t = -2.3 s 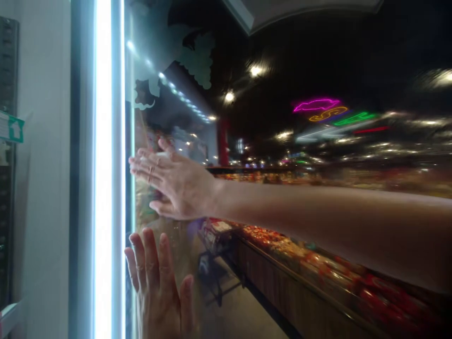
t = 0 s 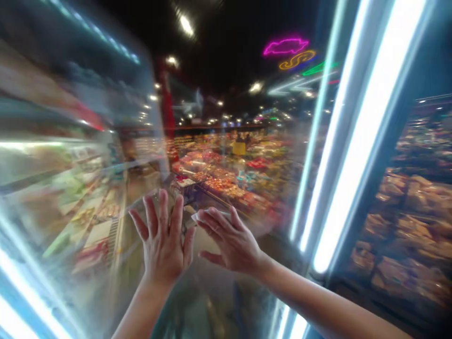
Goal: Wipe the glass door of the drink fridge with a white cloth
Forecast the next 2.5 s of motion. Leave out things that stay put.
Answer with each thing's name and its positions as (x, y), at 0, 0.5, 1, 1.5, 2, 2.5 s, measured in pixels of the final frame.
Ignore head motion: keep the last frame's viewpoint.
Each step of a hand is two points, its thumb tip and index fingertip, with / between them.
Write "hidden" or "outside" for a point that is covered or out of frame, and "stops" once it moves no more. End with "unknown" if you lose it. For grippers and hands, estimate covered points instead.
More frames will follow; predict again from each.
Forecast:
white cloth: (201, 218) (192, 220) (136, 215) (73, 245) (89, 236) hidden
left hand: (188, 225)/(178, 198) (154, 246)/(138, 223) (98, 277)/(72, 254) unknown
right hand: (201, 232)/(202, 195) (176, 241)/(183, 211) (123, 250)/(116, 226) (99, 266)/(67, 253) (212, 234)/(226, 213) (240, 228)/(254, 205)

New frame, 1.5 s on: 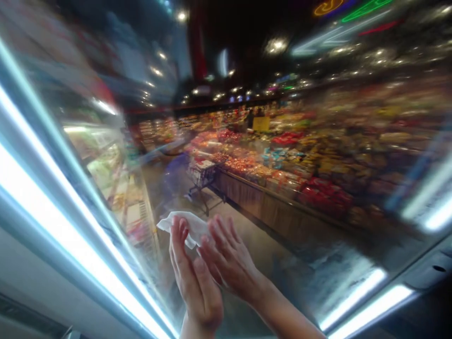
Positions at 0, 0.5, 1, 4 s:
white cloth: (185, 227) (207, 216) hidden hidden
right hand: (211, 248)/(200, 236) (339, 210)/(392, 183) (376, 203)/(441, 170) (374, 157)/(437, 91)

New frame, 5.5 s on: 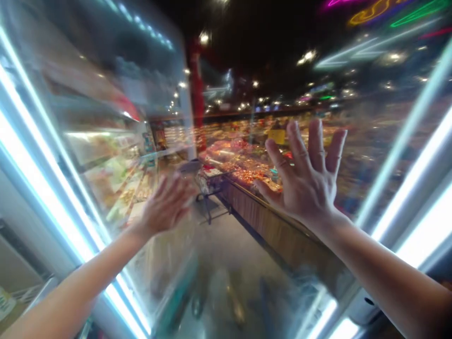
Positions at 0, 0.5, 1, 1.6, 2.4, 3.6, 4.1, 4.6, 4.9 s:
left hand: (189, 206)/(197, 188) (180, 213)/(178, 193) (180, 227)/(184, 210) (180, 230)/(175, 215) (140, 218)/(127, 208) (200, 226)/(211, 214) (216, 248)/(234, 244) (211, 230)/(228, 221) (210, 232)/(229, 227)
right hand: (254, 178)/(263, 140) (229, 248)/(221, 223) (231, 255)/(222, 232) (229, 252)/(219, 233) (224, 243)/(213, 227) unknown

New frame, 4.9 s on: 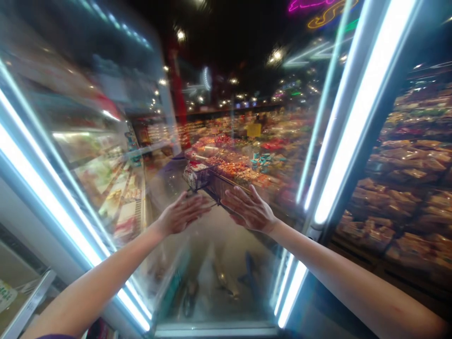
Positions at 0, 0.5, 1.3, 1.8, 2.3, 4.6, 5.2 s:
left hand: (195, 209)/(209, 200) (183, 196)/(184, 180) (175, 190)/(169, 172) (184, 199)/(184, 184) (191, 197)/(190, 181) (129, 183)/(119, 164) (181, 173)/(183, 151)
right hand: (229, 215)/(223, 202) (229, 215)/(223, 202) (228, 213)/(226, 202) (228, 216)/(222, 203) (229, 217)/(221, 201) (206, 183)/(200, 165) (238, 176)/(243, 153)

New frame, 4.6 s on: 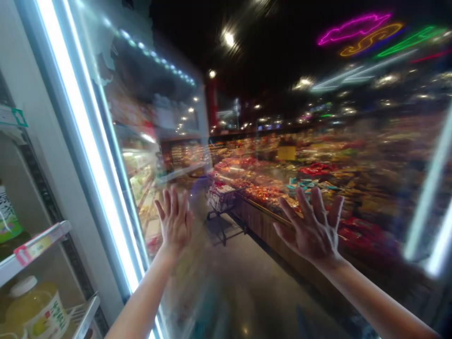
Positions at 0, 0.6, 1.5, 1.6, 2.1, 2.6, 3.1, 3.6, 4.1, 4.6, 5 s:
white cloth: hidden hidden hidden (329, 176) (311, 200) (259, 201) (214, 201) (176, 202) hidden hidden hidden
left hand: (188, 208)/(187, 189) (250, 203)/(265, 181) (348, 230)/(377, 207) (336, 199)/(356, 170) (315, 219)/(333, 195) (259, 226)/(267, 207) (215, 222)/(217, 205) (187, 211)/(179, 192) (173, 229)/(164, 213) (193, 236)/(199, 219) (240, 229)/(256, 213)
right hand: (276, 218)/(276, 197) (323, 213)/(347, 189) (362, 218)/(405, 190) (365, 217)/(410, 190) (353, 218)/(397, 189) (292, 220)/(316, 192) (256, 222)/(271, 200) (251, 222)/(265, 199) (254, 221)/(261, 199) (253, 220)/(264, 197) (267, 224)/(274, 204)

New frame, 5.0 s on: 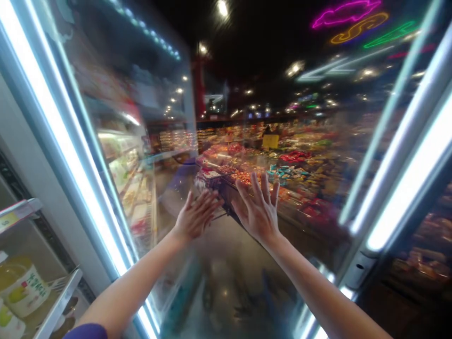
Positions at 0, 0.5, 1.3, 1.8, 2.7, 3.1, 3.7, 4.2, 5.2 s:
left hand: (212, 204)/(224, 188) (268, 182)/(285, 158) (276, 159)/(294, 128) (249, 165)/(273, 137) (162, 140)/(160, 111) (142, 136)/(134, 108) (184, 166)/(187, 139) (237, 133)/(261, 98) (281, 88)/(324, 27)
right hand: (235, 199)/(239, 180) (293, 196)/(317, 173) (313, 181)/(333, 157) (289, 142)/(309, 103) (221, 129)/(218, 88) (183, 139)/(173, 109) (193, 144)/(178, 110) (274, 121)/(278, 75) (314, 74)/(334, 1)

